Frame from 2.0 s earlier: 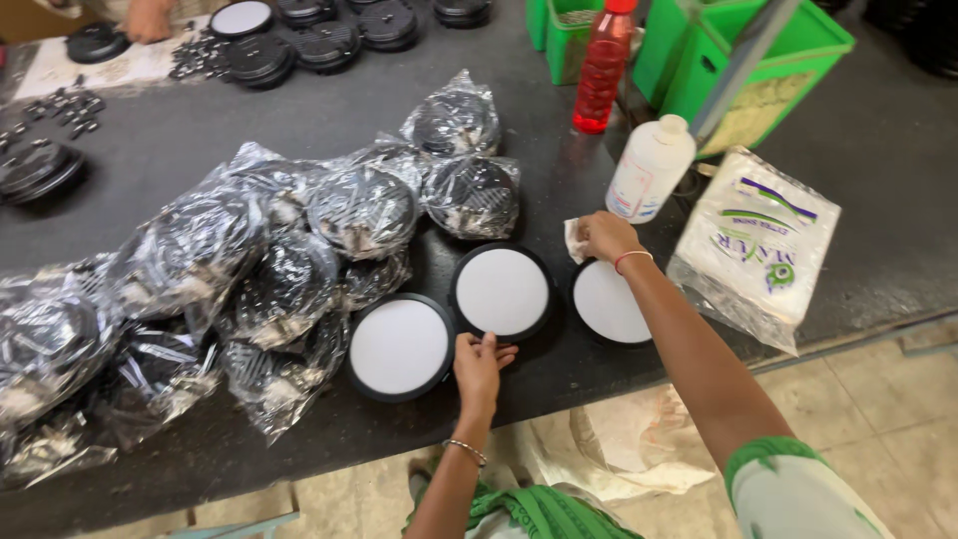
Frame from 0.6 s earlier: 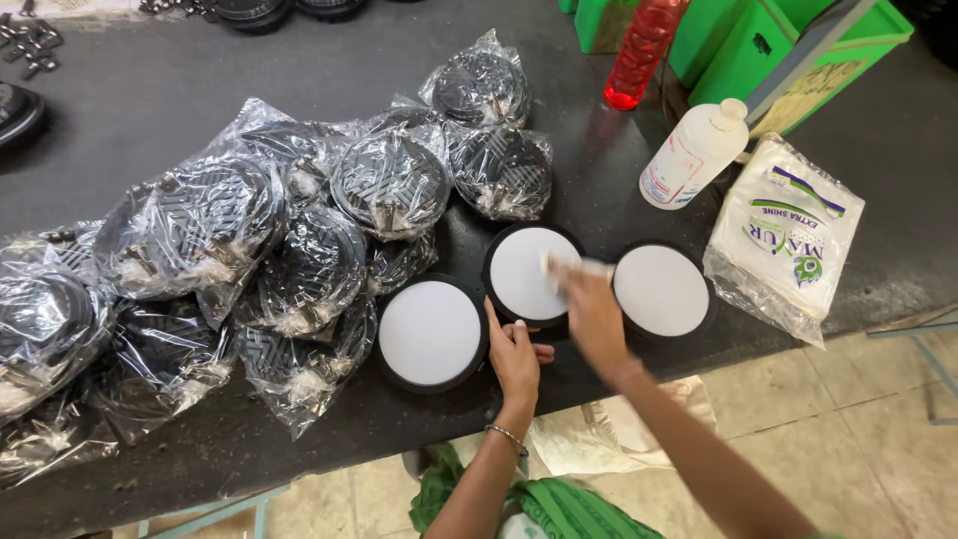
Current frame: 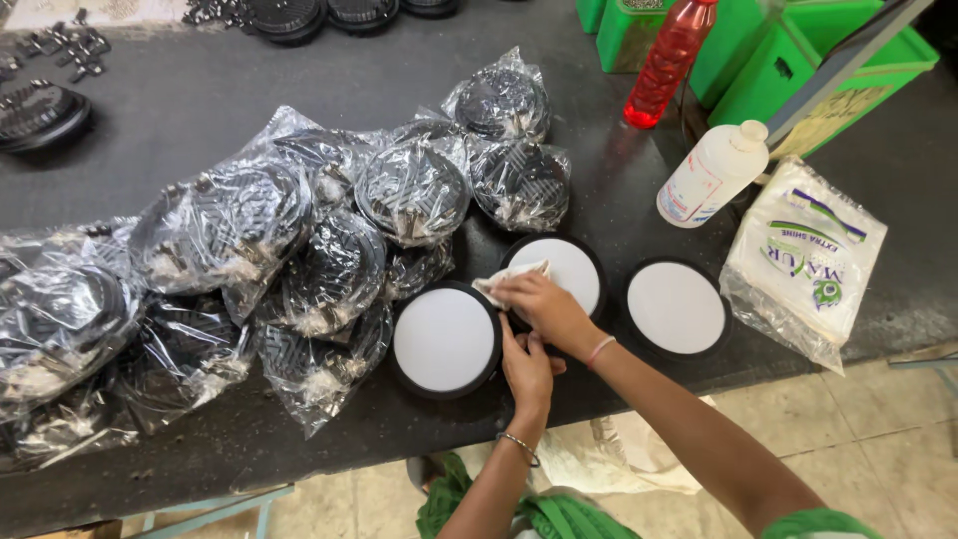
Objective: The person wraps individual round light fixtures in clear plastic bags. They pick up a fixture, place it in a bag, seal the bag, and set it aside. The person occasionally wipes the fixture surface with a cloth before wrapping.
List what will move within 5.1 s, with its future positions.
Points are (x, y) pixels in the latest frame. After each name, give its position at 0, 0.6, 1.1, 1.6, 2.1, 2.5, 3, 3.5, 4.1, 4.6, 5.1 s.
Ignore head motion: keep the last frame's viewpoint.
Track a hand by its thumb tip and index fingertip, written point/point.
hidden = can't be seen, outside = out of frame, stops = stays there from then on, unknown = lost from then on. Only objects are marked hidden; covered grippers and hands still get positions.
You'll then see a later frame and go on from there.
off-white wiping cloth: (506, 281) (602, 343) (500, 295) (441, 319) (525, 333) (499, 385) (457, 297) (552, 433) (697, 296) (642, 248) (635, 310)
round black light fixture with white face: (445, 341) (445, 341) (448, 341) (452, 360) (455, 360) (457, 358) (461, 357) (449, 360) stops
left hand: (536, 334)/(501, 311) (544, 340)/(517, 316) (436, 380)/(403, 362) (432, 387)/(411, 356) (427, 388)/(413, 356) (427, 386)/(413, 353) (426, 384)/(417, 352) (405, 389)/(388, 365) (654, 332)/(632, 309) (645, 323)/(617, 282) (622, 324)/(604, 295)
right hand: (523, 295)/(501, 278) (630, 363)/(593, 347) (510, 316)/(501, 297) (461, 350)/(425, 337) (543, 353)/(514, 345) (500, 413)/(472, 400) (456, 331)/(436, 308) (570, 465)/(534, 446) (702, 325)/(702, 301) (662, 280)/(642, 259) (685, 335)/(661, 314)

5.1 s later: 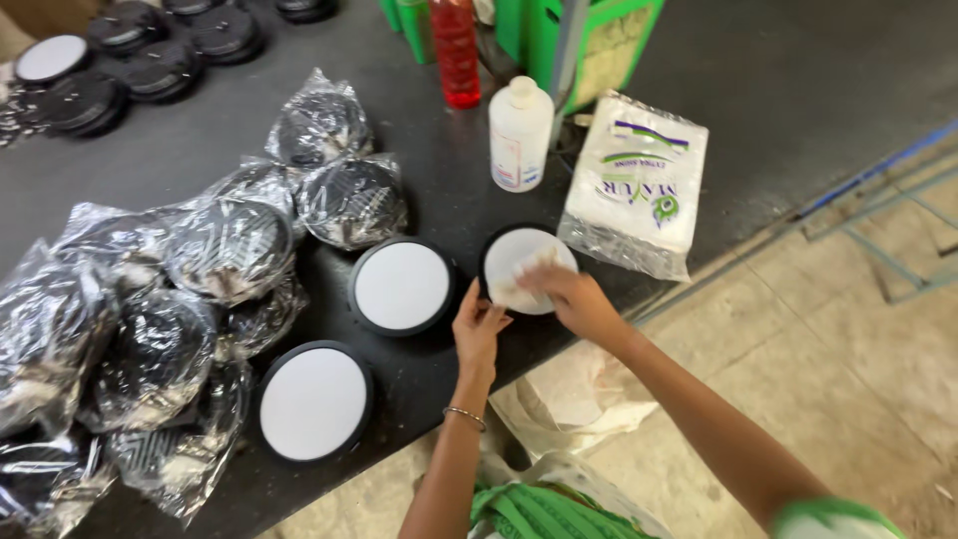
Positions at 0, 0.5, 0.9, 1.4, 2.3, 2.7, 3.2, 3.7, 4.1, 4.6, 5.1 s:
off-white wiping cloth: (519, 280) (529, 351) (475, 213) stops
round black light fixture with white face: (313, 403) (313, 403) (313, 403) (313, 403) (313, 403) (313, 403) (313, 403) (313, 403) (313, 403) (313, 403) (340, 362)
clear plastic bag: hidden hidden hidden hidden (599, 429) (492, 489) outside outside outside outside outside
left hand: (503, 298)/(484, 276) (497, 306)/(480, 282) (465, 346)/(450, 324) (425, 381)/(414, 364) (549, 461)/(520, 400) outside/(426, 516) outside outside outside outside outside
right hand: (554, 291)/(524, 280) (557, 353)/(524, 340) (524, 234)/(507, 219) (578, 395)/(570, 396) (656, 428)/(671, 419) (570, 458)/(583, 443) (416, 500)/(409, 487) outside outside/(343, 525) (354, 479)/(334, 455) (379, 321)/(374, 323)

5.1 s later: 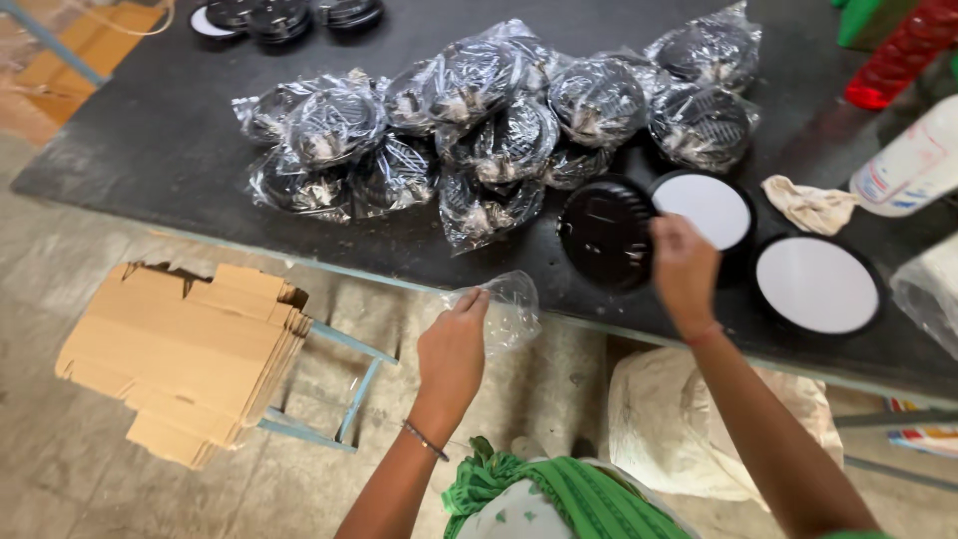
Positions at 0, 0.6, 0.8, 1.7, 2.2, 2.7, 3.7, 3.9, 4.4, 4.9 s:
round black light fixture with white face: (611, 232) (603, 343) (621, 345) (599, 285) (596, 231) (590, 231) (546, 273) (545, 270) (540, 280) (538, 299)
clear plastic bag: (498, 310) (515, 298) (548, 296) (605, 289) (602, 235) (606, 235) (552, 272) (552, 269) (547, 280) (543, 301)
left hand: (465, 330)/(484, 294) (584, 350)/(600, 291) (616, 364)/(637, 307) (607, 373)/(635, 296) (559, 230)/(575, 209) (559, 228)/(551, 218) (544, 247)/(529, 239) (541, 239)/(531, 225) (568, 257)/(561, 236) (536, 260)/(550, 254)
right hand: (656, 228)/(647, 228) (664, 329)/(644, 326) (676, 330)/(657, 327) (654, 321)/(648, 310) (630, 285)/(633, 258) (632, 256)/(629, 228) (569, 255)/(565, 254) (559, 245)/(558, 251) (561, 268)/(560, 267) (565, 271)/(559, 287)

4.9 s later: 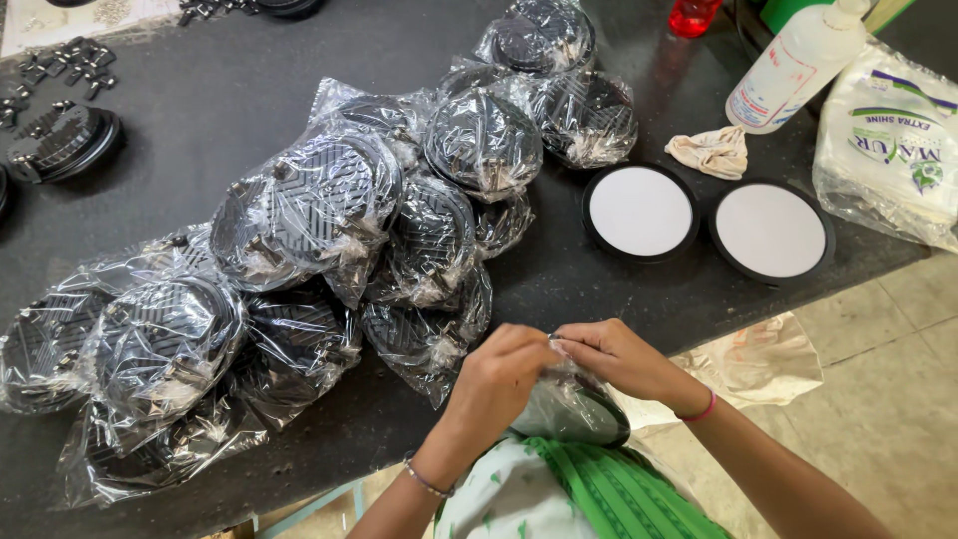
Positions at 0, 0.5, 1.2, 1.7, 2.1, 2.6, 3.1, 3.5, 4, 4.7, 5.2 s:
round black light fixture with white face: (569, 404) (572, 403) (570, 58) (552, 70) stops
clear plastic bag: (569, 398) (572, 396) (570, 58) (552, 70) stops
clear plastic bag: hidden hidden hidden hidden hidden hidden (848, 386) (740, 365) (616, 346) (581, 324) (576, 330)
left hand: (540, 364)/(554, 352) (550, 383)/(547, 360) (489, 381)/(464, 347) (557, 376)/(550, 345) (592, 394)/(596, 379) (610, 464)/(621, 449) (798, 406)/(744, 349) (654, 363)/(640, 363) (553, 373)/(548, 380) (528, 367)/(518, 384) (562, 320)/(531, 291)
right hand: (561, 344)/(560, 359) (575, 392)/(558, 350) (595, 60)/(590, 56) (761, 262)/(739, 274) (720, 374)/(716, 378) (710, 354)/(710, 342) (905, 416)/(924, 404) (859, 380)/(858, 380) (613, 378)/(585, 325) (550, 371)/(520, 306) (576, 360)/(553, 306)

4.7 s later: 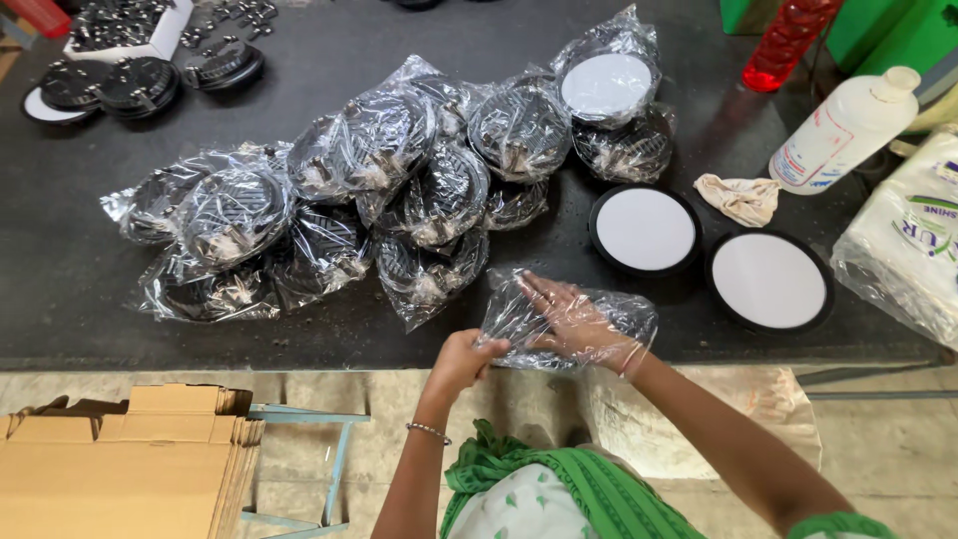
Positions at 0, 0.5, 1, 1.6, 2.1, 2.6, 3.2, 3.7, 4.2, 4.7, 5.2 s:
round black light fixture with white face: (645, 229) (645, 229) (645, 229) (633, 225) (690, 356) (647, 352) (601, 318) (560, 294) (578, 265) (557, 311) (555, 316)
clear plastic bag: (566, 320) (559, 323) (565, 323) (520, 315) (526, 311) (554, 302) (558, 297) (560, 296) (598, 260) (558, 295) (556, 306)
left hand: (507, 343)/(495, 356) (545, 307)/(529, 276) (608, 330)/(558, 277) (581, 332)/(572, 302) (604, 305)/(596, 288) (651, 320)/(635, 294) (647, 322)/(642, 295) (600, 394)/(600, 315) (548, 272)/(560, 265) (537, 245)/(542, 255) (551, 261)/(553, 248)
right hand: (523, 351)/(515, 285) (552, 352)/(546, 297) (709, 355)/(711, 344) (670, 259)/(642, 234) (744, 302)/(725, 305) (691, 329)/(673, 327) (660, 327)/(652, 310) (621, 323)/(621, 302) (713, 272)/(704, 263) (595, 278)/(577, 268) (567, 274)/(563, 279)

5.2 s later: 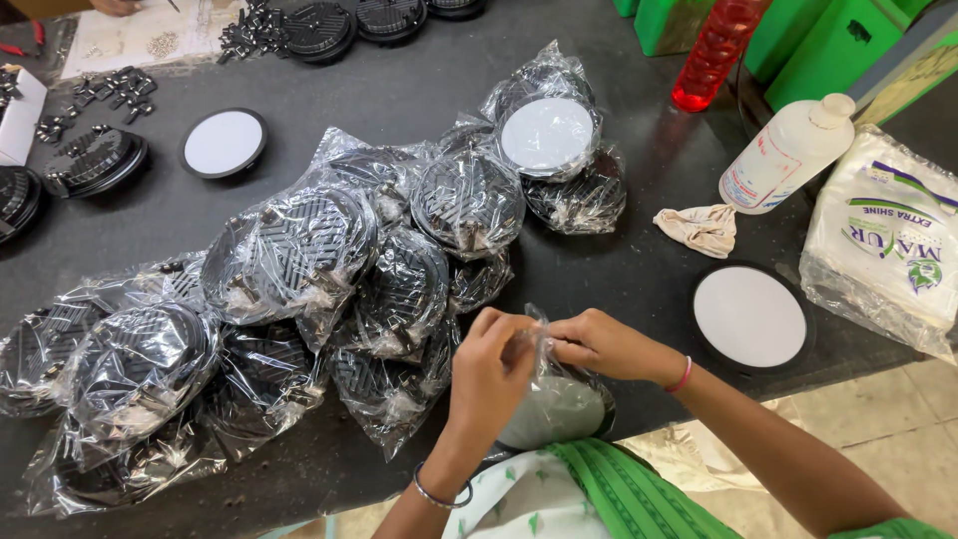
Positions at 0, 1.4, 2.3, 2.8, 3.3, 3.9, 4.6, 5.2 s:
round black light fixture with white face: (551, 407) (580, 308) (545, 134) stops
clear plastic bag: (548, 392) (575, 305) (545, 134) stops
clear plastic bag: hidden hidden hidden hidden hidden (726, 444) (572, 407) (591, 357)
left hand: (534, 347)/(533, 330) (479, 347)/(456, 299) (553, 412)/(554, 389) (574, 405)/(567, 384) (517, 438)/(515, 421) (668, 453)/(666, 452) (500, 380)/(498, 359) (512, 361)/(495, 341)
right hand: (551, 349)/(546, 351) (607, 295)/(599, 267) (627, 508)/(610, 501) (684, 420)/(681, 416) (714, 428)/(723, 426) (795, 489)/(812, 485) (617, 440)/(598, 414) (543, 363)/(546, 305)

